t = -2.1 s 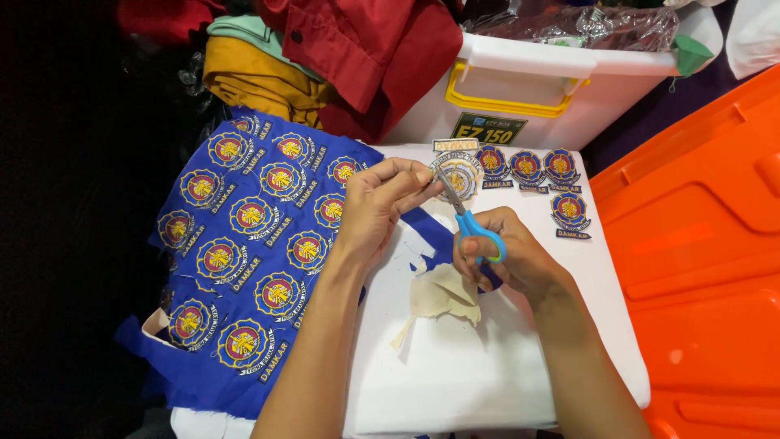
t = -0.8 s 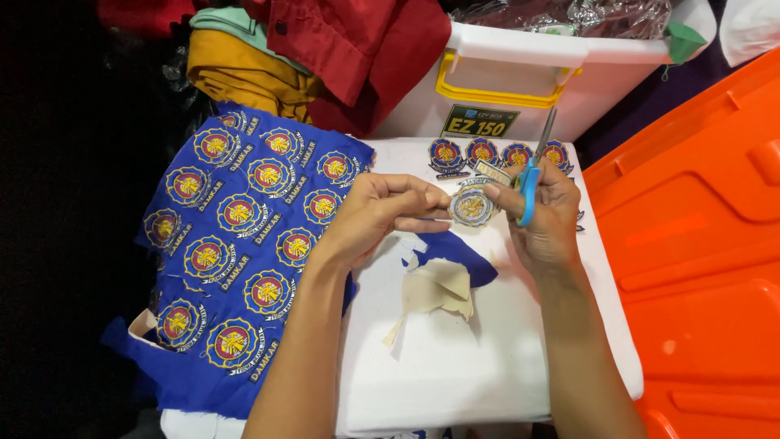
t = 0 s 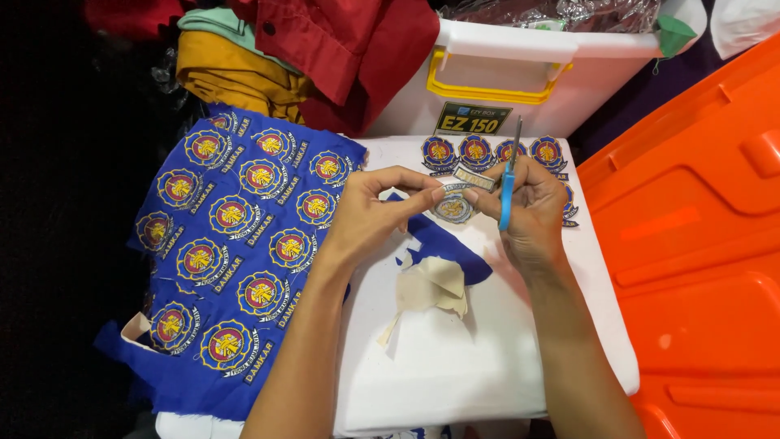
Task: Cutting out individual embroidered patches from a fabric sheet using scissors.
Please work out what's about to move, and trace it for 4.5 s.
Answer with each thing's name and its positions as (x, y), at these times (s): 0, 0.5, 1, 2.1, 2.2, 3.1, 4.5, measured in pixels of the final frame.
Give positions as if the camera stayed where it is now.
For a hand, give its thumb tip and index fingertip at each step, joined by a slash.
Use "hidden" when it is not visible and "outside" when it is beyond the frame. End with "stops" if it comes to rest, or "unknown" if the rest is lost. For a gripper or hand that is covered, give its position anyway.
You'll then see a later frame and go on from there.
blue-handled scissors: (508, 178) (516, 175) (518, 172) (520, 176) (506, 194) (486, 186) (453, 217)
embroidered DAMKAR patch: (459, 198) (461, 195) (461, 197) (457, 186) (443, 202) (429, 206) (411, 206)
left hand: (440, 195)/(436, 182) (430, 186)/(435, 176) (413, 162)/(412, 205) (437, 196)/(443, 179) (426, 184)/(436, 176) (434, 185)/(431, 177) (427, 182)/(422, 175)
right hand: (465, 191)/(501, 197) (473, 185)/(508, 194) (472, 185)/(507, 193) (473, 193)/(508, 194) (466, 213)/(500, 209) (442, 211)/(481, 211) (434, 257)/(447, 243)

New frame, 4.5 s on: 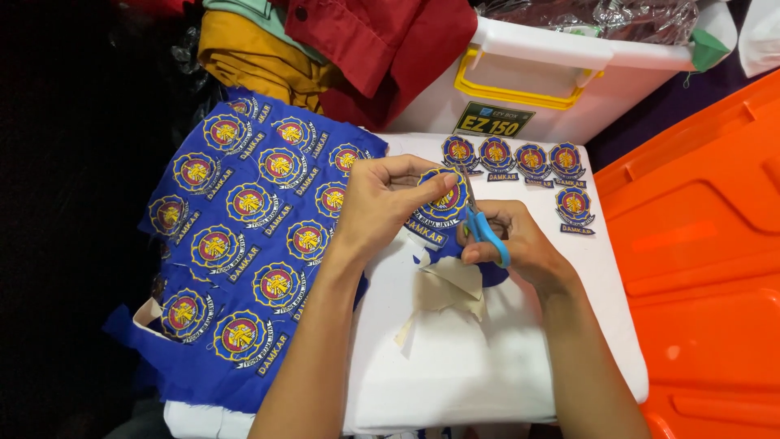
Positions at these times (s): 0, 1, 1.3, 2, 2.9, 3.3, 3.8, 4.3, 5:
left hand: (456, 181)/(450, 173) (458, 177)/(451, 166) (457, 177)/(451, 166) (459, 179)/(449, 166) (457, 175)/(447, 163) (457, 173)/(447, 162) (457, 171)/(447, 159) stops

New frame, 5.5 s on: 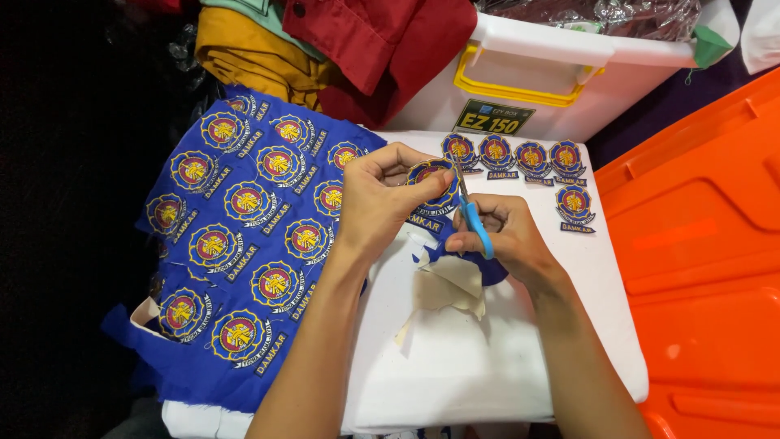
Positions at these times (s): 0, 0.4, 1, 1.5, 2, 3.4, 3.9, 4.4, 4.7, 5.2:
left hand: (455, 177)/(443, 163) (453, 178)/(441, 164) (453, 180)/(442, 165) (456, 179)/(442, 156) (453, 176)/(440, 159) (443, 170)/(431, 152) stops
right hand: (445, 243)/(460, 237) (443, 242)/(461, 237) (445, 245)/(457, 241) (444, 244)/(455, 241) (442, 241)/(454, 241) (444, 246)/(467, 247) stops

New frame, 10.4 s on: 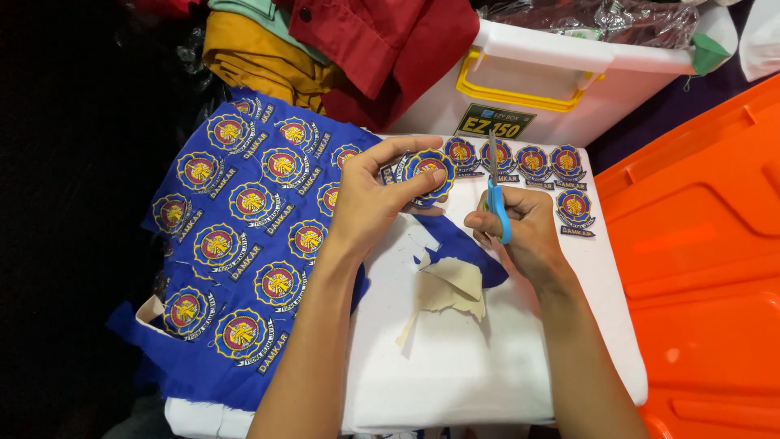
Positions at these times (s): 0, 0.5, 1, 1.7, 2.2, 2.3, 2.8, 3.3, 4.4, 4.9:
blue-handled scissors: (495, 193) (524, 181) (527, 176) (503, 184) (508, 180) (510, 180) (485, 227) (537, 207) (483, 215) (477, 210)
embroidered DAMKAR patch: (424, 178) (452, 186) (460, 171) (451, 191) (459, 189) (460, 190) (442, 184) (448, 188) (445, 170) (450, 172)
left hand: (450, 174)/(439, 139) (469, 196)/(457, 144) (481, 183)/(480, 174) (470, 194)/(464, 191) (470, 196)/(459, 194) (469, 193)/(459, 192) (453, 177)/(449, 176) (470, 178)/(472, 174) (462, 151)/(463, 147) (461, 155)/(462, 150)
right hand: (464, 215)/(485, 229) (482, 192)/(491, 191) (486, 185)/(506, 197) (466, 194)/(493, 206) (469, 194)/(498, 205) (471, 194)/(499, 205) (468, 251)/(478, 271) (522, 236)/(492, 250) (497, 231)/(479, 272) (479, 220)/(465, 265)

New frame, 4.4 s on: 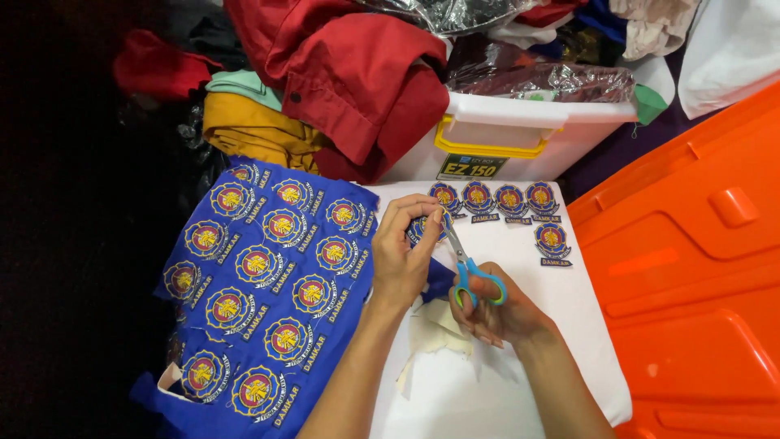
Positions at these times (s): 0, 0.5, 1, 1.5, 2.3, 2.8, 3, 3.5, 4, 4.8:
blue-handled scissors: (464, 262) (458, 259) (456, 258) (453, 258) (513, 233) (520, 234) (514, 242) (518, 243) (513, 239) (461, 277)
embroidered DAMKAR patch: (423, 229) (428, 230) (428, 229) (427, 229) (459, 238) (459, 239) (458, 248) (463, 248) (462, 248) (444, 233)
left hand: (436, 211)/(437, 208) (436, 215)/(437, 211) (434, 215)/(435, 212) (431, 215)/(433, 212) (448, 234)/(455, 234) (446, 240)/(429, 206) (449, 244)/(445, 211) (457, 274)/(449, 226) (460, 247)/(456, 233) (431, 223)/(431, 220)
right hand: (476, 277)/(465, 315) (460, 268)/(452, 310) (455, 267)/(449, 308) (446, 270)/(450, 304) (481, 238)/(497, 256) (482, 241)/(500, 257) (471, 244)/(486, 256) (479, 244)/(498, 254) (474, 246)/(498, 265) (449, 304)/(469, 321)

